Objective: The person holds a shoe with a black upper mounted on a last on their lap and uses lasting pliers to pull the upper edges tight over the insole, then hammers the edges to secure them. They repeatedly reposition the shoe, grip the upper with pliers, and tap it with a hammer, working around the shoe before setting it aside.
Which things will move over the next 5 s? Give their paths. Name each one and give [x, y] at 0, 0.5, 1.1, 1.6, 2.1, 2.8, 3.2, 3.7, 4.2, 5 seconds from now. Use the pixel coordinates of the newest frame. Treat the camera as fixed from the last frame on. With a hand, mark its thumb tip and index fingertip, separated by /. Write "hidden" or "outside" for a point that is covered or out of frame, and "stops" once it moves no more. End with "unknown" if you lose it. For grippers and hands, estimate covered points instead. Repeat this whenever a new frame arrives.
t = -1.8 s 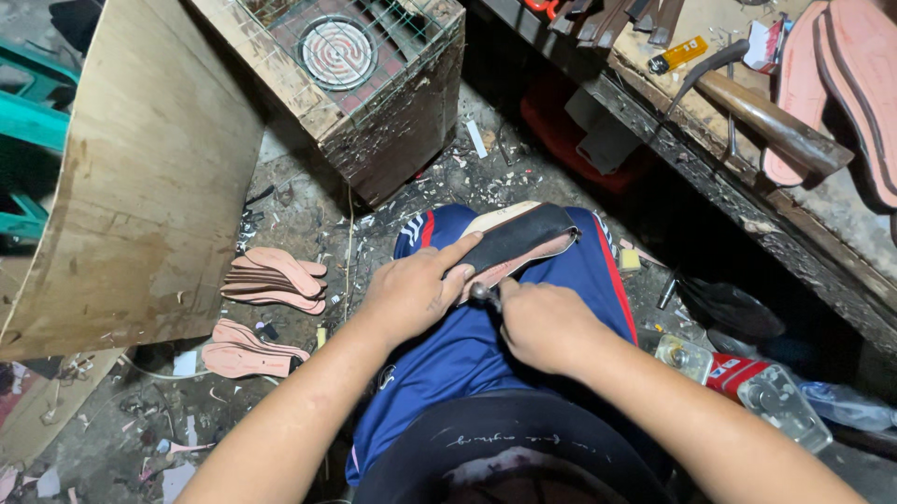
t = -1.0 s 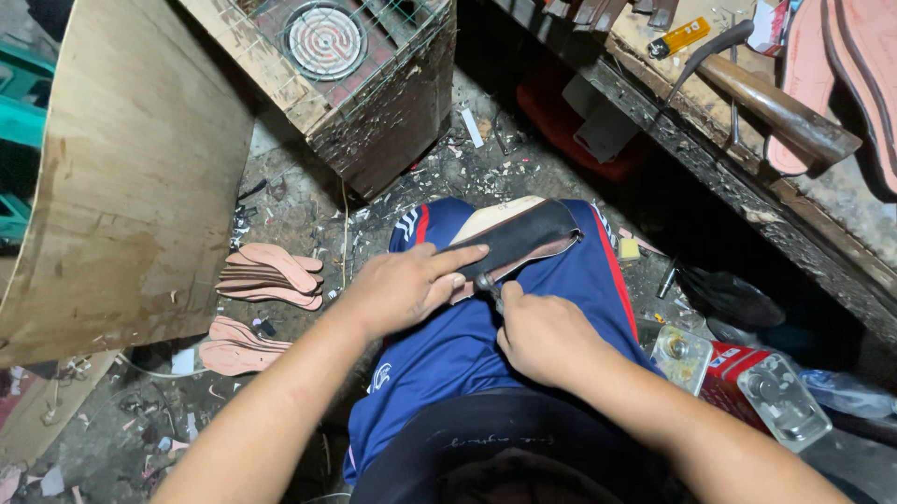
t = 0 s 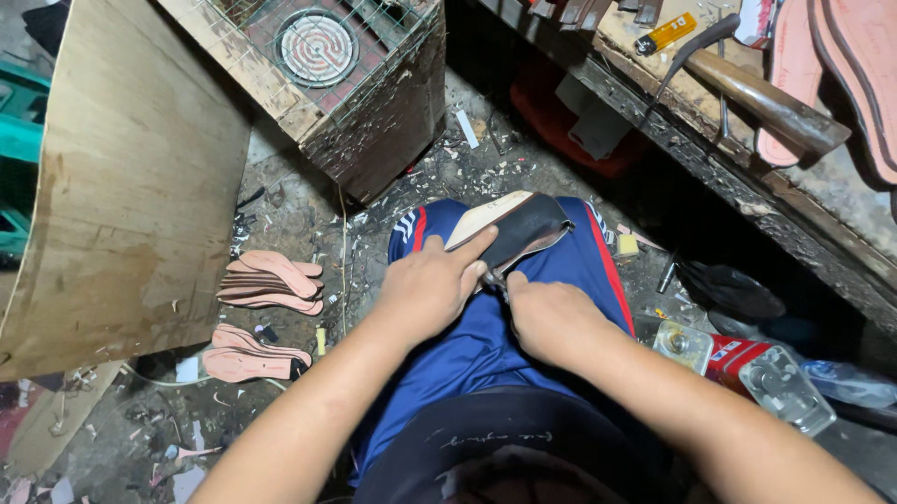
black shoe on a last: [505, 232] [508, 234] [508, 233] [510, 235] [509, 231] [509, 227] [511, 227] [494, 243] [490, 262] [491, 261]
metal lasting pliers: [502, 288] [515, 286] [520, 273] [523, 281] [528, 266] [532, 261] [571, 370] [581, 367] stops
wooden-handled cobbler's hammer: [751, 91] [751, 91] [751, 91] [751, 91] [751, 91] [751, 91] [751, 91] [747, 91] [646, 248] [546, 280]
left hand: [480, 269]/[491, 229] [483, 271]/[497, 229] [489, 265]/[497, 219] [492, 270]/[499, 221] [500, 261]/[495, 209] [509, 241]/[486, 204] [524, 234]/[477, 198] [474, 300]/[445, 220] [442, 286]/[446, 270] [450, 284]/[449, 270]
right hand: [526, 312]/[529, 297] [541, 301]/[543, 291] [547, 293]/[549, 273] [542, 291]/[549, 287] [553, 280]/[554, 261] [557, 278]/[563, 271] [580, 401]/[567, 338] [725, 133]/[768, 76] [633, 291]/[646, 265] [539, 309]/[558, 298]

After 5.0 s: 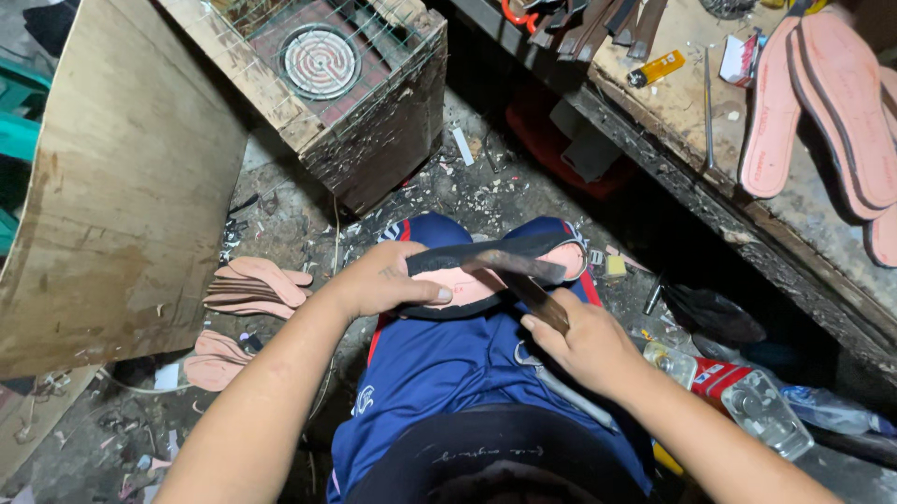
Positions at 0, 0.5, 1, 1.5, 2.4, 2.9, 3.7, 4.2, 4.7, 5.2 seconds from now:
black shoe on a last: [485, 276] [478, 277] [477, 243] [478, 240] [490, 252] [492, 248] [490, 245] [451, 224] [455, 235] [457, 296]
metal lasting pliers: [563, 386] [563, 386] [563, 386] [563, 386] [563, 386] [563, 386] [563, 386] [563, 386] [563, 386] [583, 397]
wooden-handled cobbler's hammer: [538, 297] [541, 301] [569, 264] [495, 275] [507, 304] [545, 280] [527, 294] [750, 136] [774, 136] [774, 136]
left hand: [444, 298]/[443, 284] [447, 295]/[446, 281] [427, 285]/[427, 238] [436, 286]/[429, 238] [435, 317]/[429, 262] [434, 313]/[430, 258] [436, 308]/[430, 253] [423, 289]/[417, 254] [426, 305]/[436, 273] [412, 251]/[482, 252]
right hand: [530, 325]/[549, 315] [528, 338]/[525, 292] [560, 294]/[574, 242] [504, 304]/[499, 262] [520, 340]/[511, 286] [540, 313]/[548, 272] [534, 333]/[538, 286] [746, 180]/[760, 135] [717, 159]/[743, 127] [504, 307]/[492, 283]

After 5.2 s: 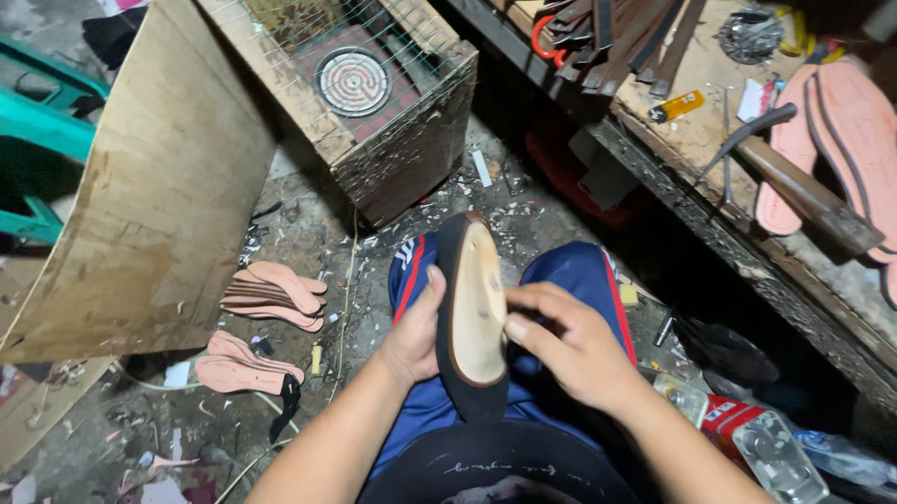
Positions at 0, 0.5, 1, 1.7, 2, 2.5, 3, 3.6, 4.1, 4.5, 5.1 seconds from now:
black shoe on a last: [472, 314] [444, 301] [442, 276] [463, 279] [460, 293] [470, 335] [459, 353] [461, 331] [464, 332] [392, 261] [415, 257]
metal lasting pliers: [598, 419] [606, 432] hidden hidden hidden hidden hidden hidden hidden [621, 426] [455, 348]
left hand: [432, 267]/[498, 273] [390, 246]/[462, 251] [379, 225]/[449, 223] [414, 237]/[472, 240] [433, 278]/[477, 256] [445, 317]/[491, 301] [434, 331]/[476, 314] [435, 220]/[471, 223] [451, 220]/[464, 233] [327, 167]/[354, 169] [405, 181]/[422, 197]
right hand: [518, 327]/[507, 304] [605, 432]/[597, 405] [557, 397]/[550, 358] [532, 395]/[517, 345] [541, 344]/[534, 302] [449, 284]/[449, 219] [430, 287]/[425, 259] [481, 257]/[464, 264] [493, 265]/[495, 258] [603, 443]/[624, 421] [452, 322]/[408, 316]

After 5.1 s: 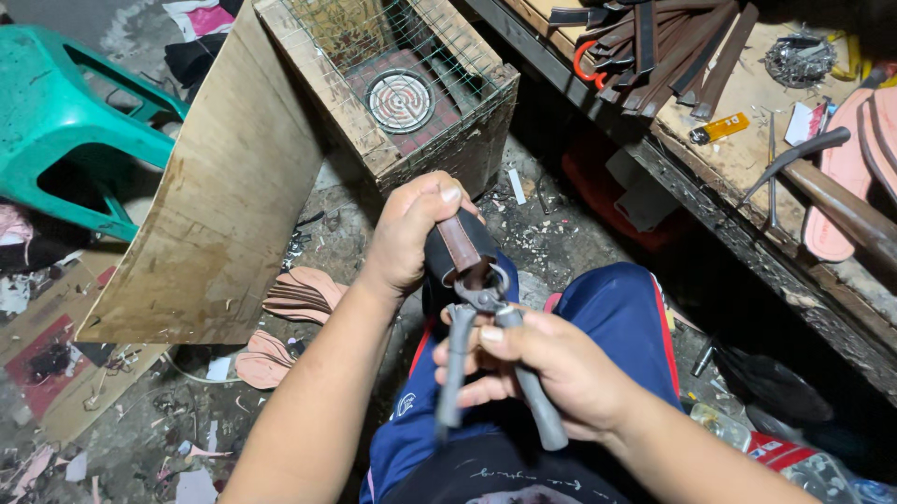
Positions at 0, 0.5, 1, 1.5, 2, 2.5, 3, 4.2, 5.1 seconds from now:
black shoe on a last: [455, 266] [468, 273] [441, 269] [431, 252] [297, 215] [364, 122] [375, 112] [374, 115] [330, 240]
metal lasting pliers: [493, 350] [524, 381] [531, 392] [732, 192] [679, 313] [709, 331] [712, 332] [715, 335] [693, 318]
left hand: [450, 194]/[465, 210] [461, 216]/[473, 230] [410, 192]/[431, 204] [421, 288]/[468, 258] [341, 228]/[306, 227] [360, 169]/[328, 143] [346, 125]/[342, 134] [334, 125]/[341, 140] [341, 252]/[334, 249]
right hand: [489, 329]/[446, 322] [506, 333]/[465, 354] [504, 392]/[492, 394] [732, 157]/[710, 162] [660, 320]/[684, 291] [675, 323]/[694, 302] [681, 318]/[698, 307] [677, 325]/[696, 317] [667, 327]/[680, 308]

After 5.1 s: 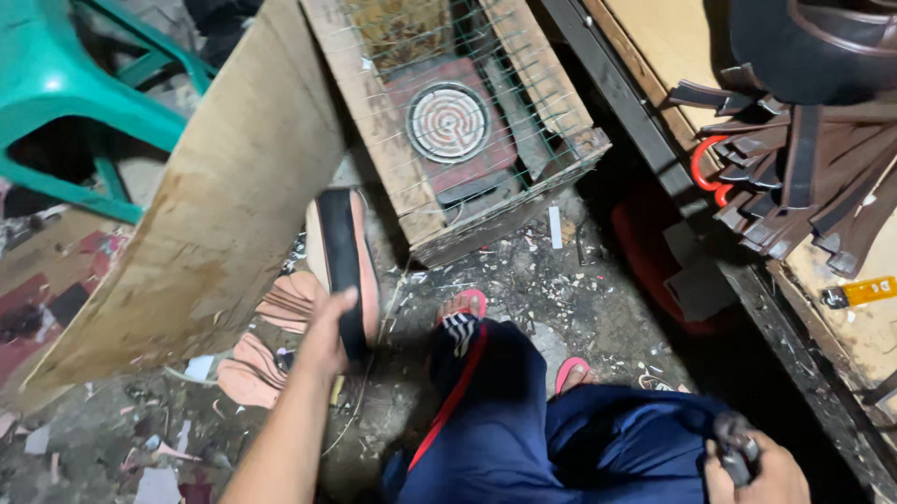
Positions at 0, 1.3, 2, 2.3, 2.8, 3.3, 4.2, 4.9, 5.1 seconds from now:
black shoe on a last: [343, 270] outside [488, 457] outside [518, 440] [499, 433] [506, 464] [439, 467] [453, 483]
metal lasting pliers: [734, 448] outside outside outside [574, 486] outside [538, 494] [466, 474] [486, 495]
left hand: [354, 290]/[346, 275] [547, 470]/[525, 461] [486, 401]/[477, 410] [508, 467]/[489, 464] [523, 353]/[503, 377] [492, 350]/[485, 363] [499, 406]/[496, 413] [430, 486]/[454, 415] [438, 499]/[467, 433]
right hand: [702, 448]/[720, 430] outside outside outside outside/[581, 449] outside/[544, 495] outside outside/[495, 479] outside/[459, 489]

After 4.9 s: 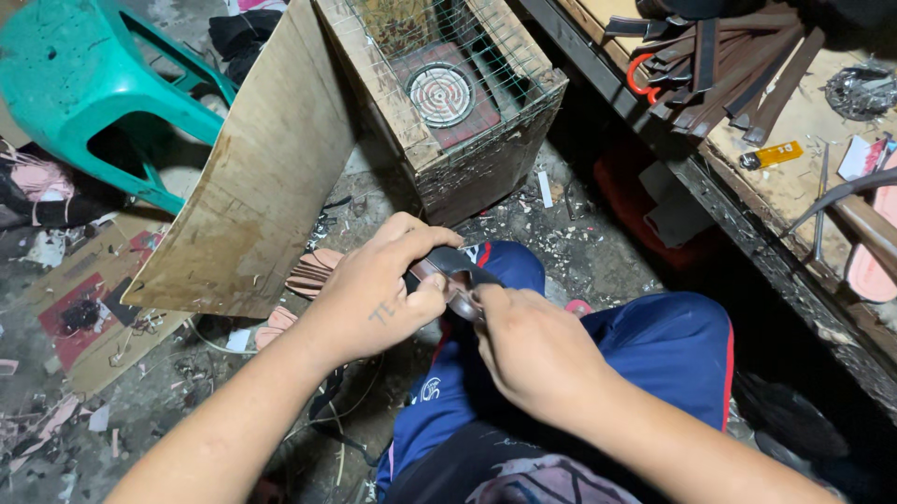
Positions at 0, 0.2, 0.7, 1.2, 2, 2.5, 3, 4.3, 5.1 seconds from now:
black shoe on a last: [446, 277] [456, 286] [480, 295] [473, 294] [463, 300] [452, 306] [446, 298] [441, 298] [424, 297]
metal lasting pliers: [469, 308] [486, 320] [510, 308] [503, 317] [480, 320] [464, 335] [447, 327] [467, 373] [430, 352]
left hand: [440, 287]/[453, 243] [446, 296]/[463, 251] [474, 310]/[489, 260] [474, 307]/[477, 267] [457, 307]/[460, 279] [443, 323]/[446, 297] [432, 303]/[429, 276] [421, 308]/[420, 276] [411, 288]/[394, 265]
right hand: [484, 334]/[492, 311] [473, 352]/[466, 325] [529, 343]/[540, 325] [503, 341]/[526, 323] [470, 354]/[498, 337] [465, 353]/[488, 336] [440, 361]/[468, 335] [445, 371]/[433, 370] [426, 382]/[428, 350]

